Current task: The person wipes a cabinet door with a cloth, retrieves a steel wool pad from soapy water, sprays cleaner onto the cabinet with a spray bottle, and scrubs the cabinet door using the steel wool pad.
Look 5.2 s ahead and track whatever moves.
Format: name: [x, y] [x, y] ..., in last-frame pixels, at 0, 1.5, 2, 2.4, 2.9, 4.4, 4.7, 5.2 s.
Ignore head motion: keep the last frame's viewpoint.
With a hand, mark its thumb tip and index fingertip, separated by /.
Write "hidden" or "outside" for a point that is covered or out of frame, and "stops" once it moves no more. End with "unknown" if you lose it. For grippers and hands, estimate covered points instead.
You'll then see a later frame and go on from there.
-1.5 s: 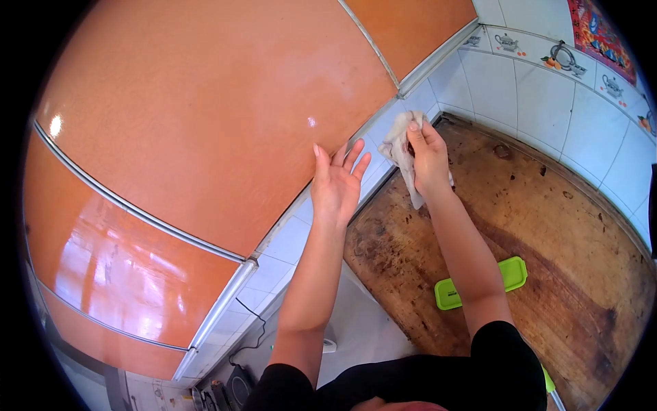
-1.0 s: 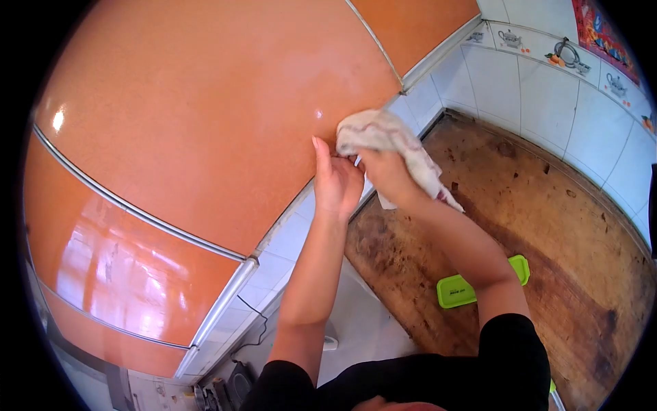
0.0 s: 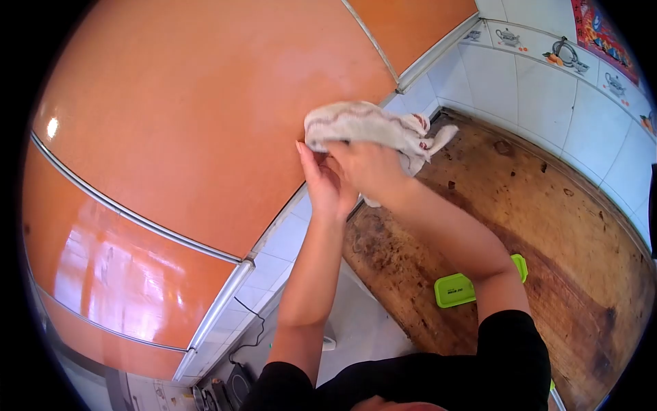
white cleaning cloth: [368, 127] [393, 310] [407, 293] [399, 297] stops
white spray bottle with green nozzle: [327, 343] [327, 343] [327, 343] [327, 343] [252, 372] [369, 191] [383, 150] [378, 173]
left hand: [298, 143]/[337, 121] [370, 303]/[379, 294] [386, 310]/[382, 297] [343, 354]/[336, 351] [333, 359]/[302, 345] [397, 249]/[338, 199] [402, 220]/[337, 175] [408, 228]/[339, 192]
right hand: [335, 148]/[324, 131] [402, 286]/[404, 284] [464, 249]/[460, 233] [340, 331]/[338, 320] [312, 347]/[314, 335] [326, 149]/[334, 141] [338, 117]/[341, 101] [336, 148]/[334, 132]

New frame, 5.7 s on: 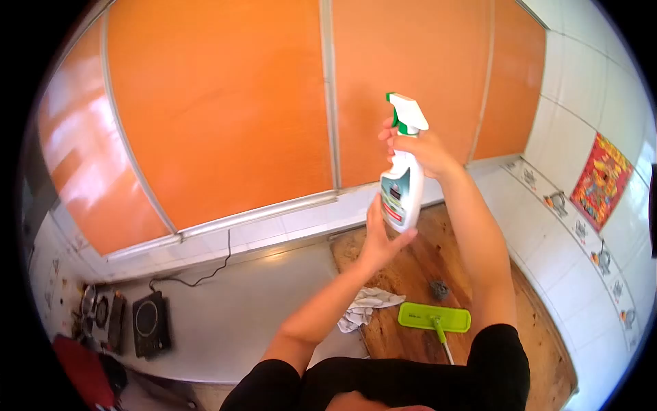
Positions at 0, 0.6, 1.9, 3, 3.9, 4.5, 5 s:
white spray bottle with green nozzle: [403, 177] [333, 163] [125, 206] [113, 298] [158, 290] [205, 299] [483, 230]
left hand: [411, 235]/[376, 196] [336, 306]/[324, 284] [185, 289]/[176, 273] [156, 302]/[160, 296] [114, 258]/[100, 254] [155, 270]/[144, 255] [273, 299]/[275, 285]
right hand: [391, 144]/[386, 126] [310, 122]/[316, 114] [101, 179]/[105, 169] [109, 283]/[112, 270] [164, 271]/[166, 261] [209, 263]/[213, 249] [476, 203]/[481, 194]

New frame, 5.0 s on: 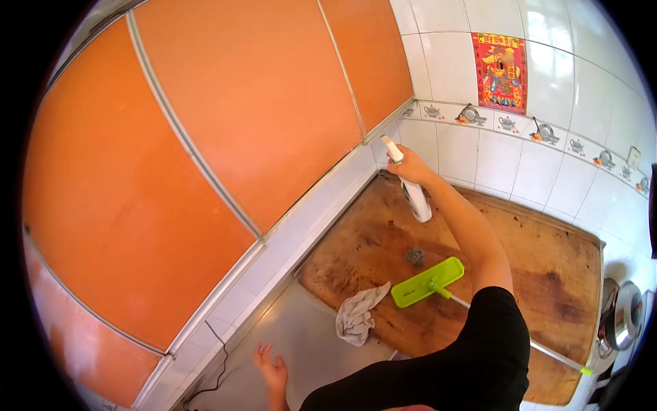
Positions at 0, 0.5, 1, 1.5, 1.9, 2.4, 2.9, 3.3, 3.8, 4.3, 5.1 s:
white cleaning cloth: [357, 314] [357, 314] [357, 314] [357, 314] [357, 314] [359, 310] [339, 343] [344, 342] stops
white spray bottle with green nozzle: [411, 187] [401, 139] [389, 125] [396, 155] [280, 305] [232, 395] [238, 402] [247, 390] stops
steel wool pad: [415, 256] [415, 256] [415, 256] [415, 256] [415, 256] [415, 256] [411, 256] [409, 257] [353, 237] [284, 203] [303, 189]
left hand: [278, 359]/[270, 347] [289, 339]/[283, 326] [298, 339]/[291, 327] [310, 346]/[299, 334] [340, 337]/[315, 330] [266, 400]/[259, 401] [253, 405]/[242, 409] [308, 394]/[285, 393] [302, 274]/[296, 261] [271, 222]/[280, 210] [276, 198]/[290, 187]
right hand: [389, 168]/[389, 157] [389, 139]/[389, 127] [384, 130]/[380, 117] [381, 161]/[373, 151] [314, 336]/[304, 324] [329, 336]/[325, 317] [342, 345]/[335, 333] [408, 263]/[408, 250] [351, 243]/[356, 232] [294, 214]/[290, 199] [314, 190]/[315, 179]

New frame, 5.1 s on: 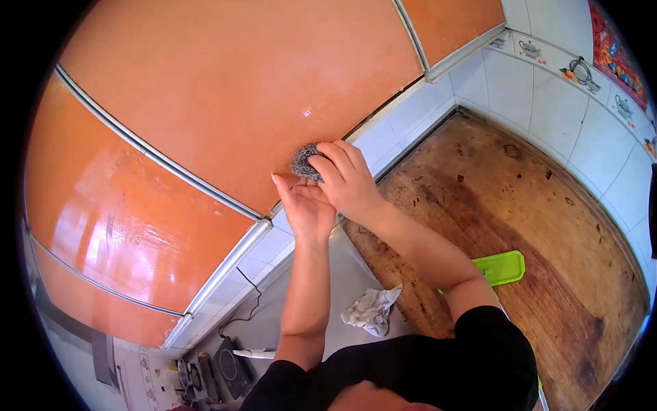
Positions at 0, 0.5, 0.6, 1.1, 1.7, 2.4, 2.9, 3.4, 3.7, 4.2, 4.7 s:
steel wool pad: [308, 162] [372, 107] [372, 107] [347, 128] [367, 81] [348, 78] [401, 37] [380, 76] [418, 71] [439, 58] [429, 68]
left hand: [271, 177]/[302, 150] [286, 157]/[326, 138] [288, 154]/[328, 135] [297, 148]/[335, 128] [308, 132]/[350, 117] [310, 127]/[351, 114] [311, 126]/[349, 113] [315, 124]/[347, 114] [315, 124]/[348, 114] [354, 105]/[375, 99] [383, 72]/[405, 69]
right hand: [332, 159]/[332, 143] [374, 126]/[378, 108] [371, 128]/[374, 110] [362, 140]/[363, 120] [373, 102]/[373, 83] [370, 81]/[368, 63] [392, 59]/[396, 42] [396, 86]/[394, 67] [423, 80]/[421, 63] [439, 66]/[437, 48] [434, 74]/[428, 55]

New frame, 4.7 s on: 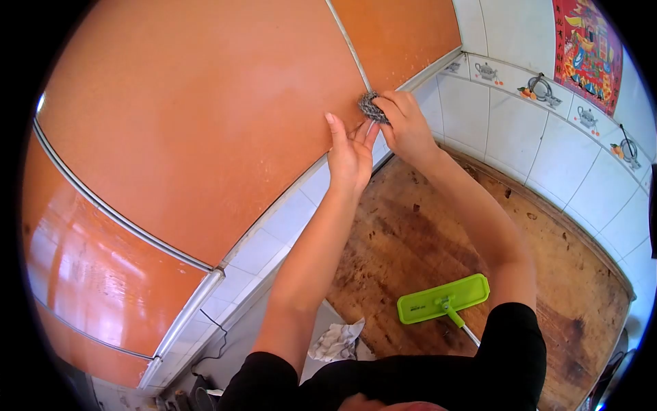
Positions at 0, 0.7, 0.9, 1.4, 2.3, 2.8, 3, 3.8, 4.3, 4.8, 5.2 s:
steel wool pad: [374, 107] [335, 2] [366, 65] outside [370, 94] [352, 29] [360, 53] [383, 99] [347, 125] [407, 148] [389, 231]
left hand: [325, 114]/[351, 108] [325, 115]/[349, 108] [326, 115]/[351, 107] [327, 115]/[352, 111] [328, 115]/[352, 108] [328, 115]/[347, 109] [329, 116]/[347, 110] [331, 116]/[349, 109] [312, 128]/[340, 116] [306, 145]/[328, 133] [339, 127]/[343, 125]
right hand: [380, 112]/[373, 92] [336, 15]/outside [360, 70]/[363, 54] outside [380, 108]/[373, 90] [356, 43]/[353, 26] [366, 62]/[360, 44] [383, 114]/[386, 94] [359, 135]/[360, 119] [397, 161]/[408, 146] [387, 235]/[395, 222]

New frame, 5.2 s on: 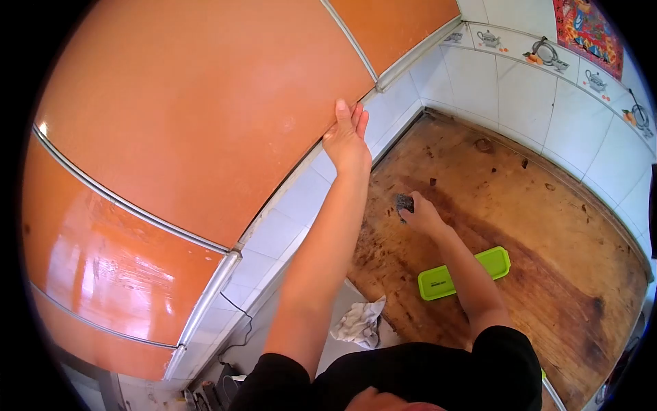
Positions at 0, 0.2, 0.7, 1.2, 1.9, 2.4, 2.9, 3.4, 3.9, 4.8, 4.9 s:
steel wool pad: [404, 204] [409, 170] [386, 125] [359, 92] [371, 93] [263, 112] outside outside outside outside outside
left hand: [341, 103]/[345, 101] [351, 103]/[348, 101] [346, 113]/[341, 108] [319, 112]/[344, 107] [318, 110]/[340, 103] [278, 164]/[296, 146] [265, 184]/[274, 176] [264, 184]/[275, 181] [254, 176]/[283, 162] stops
right hand: [402, 209]/[410, 195] [403, 176]/[411, 162] [382, 134]/[391, 116] [362, 108]/[361, 93] [377, 113]/[370, 94] [287, 121]/[274, 101] outside outside outside outside outside

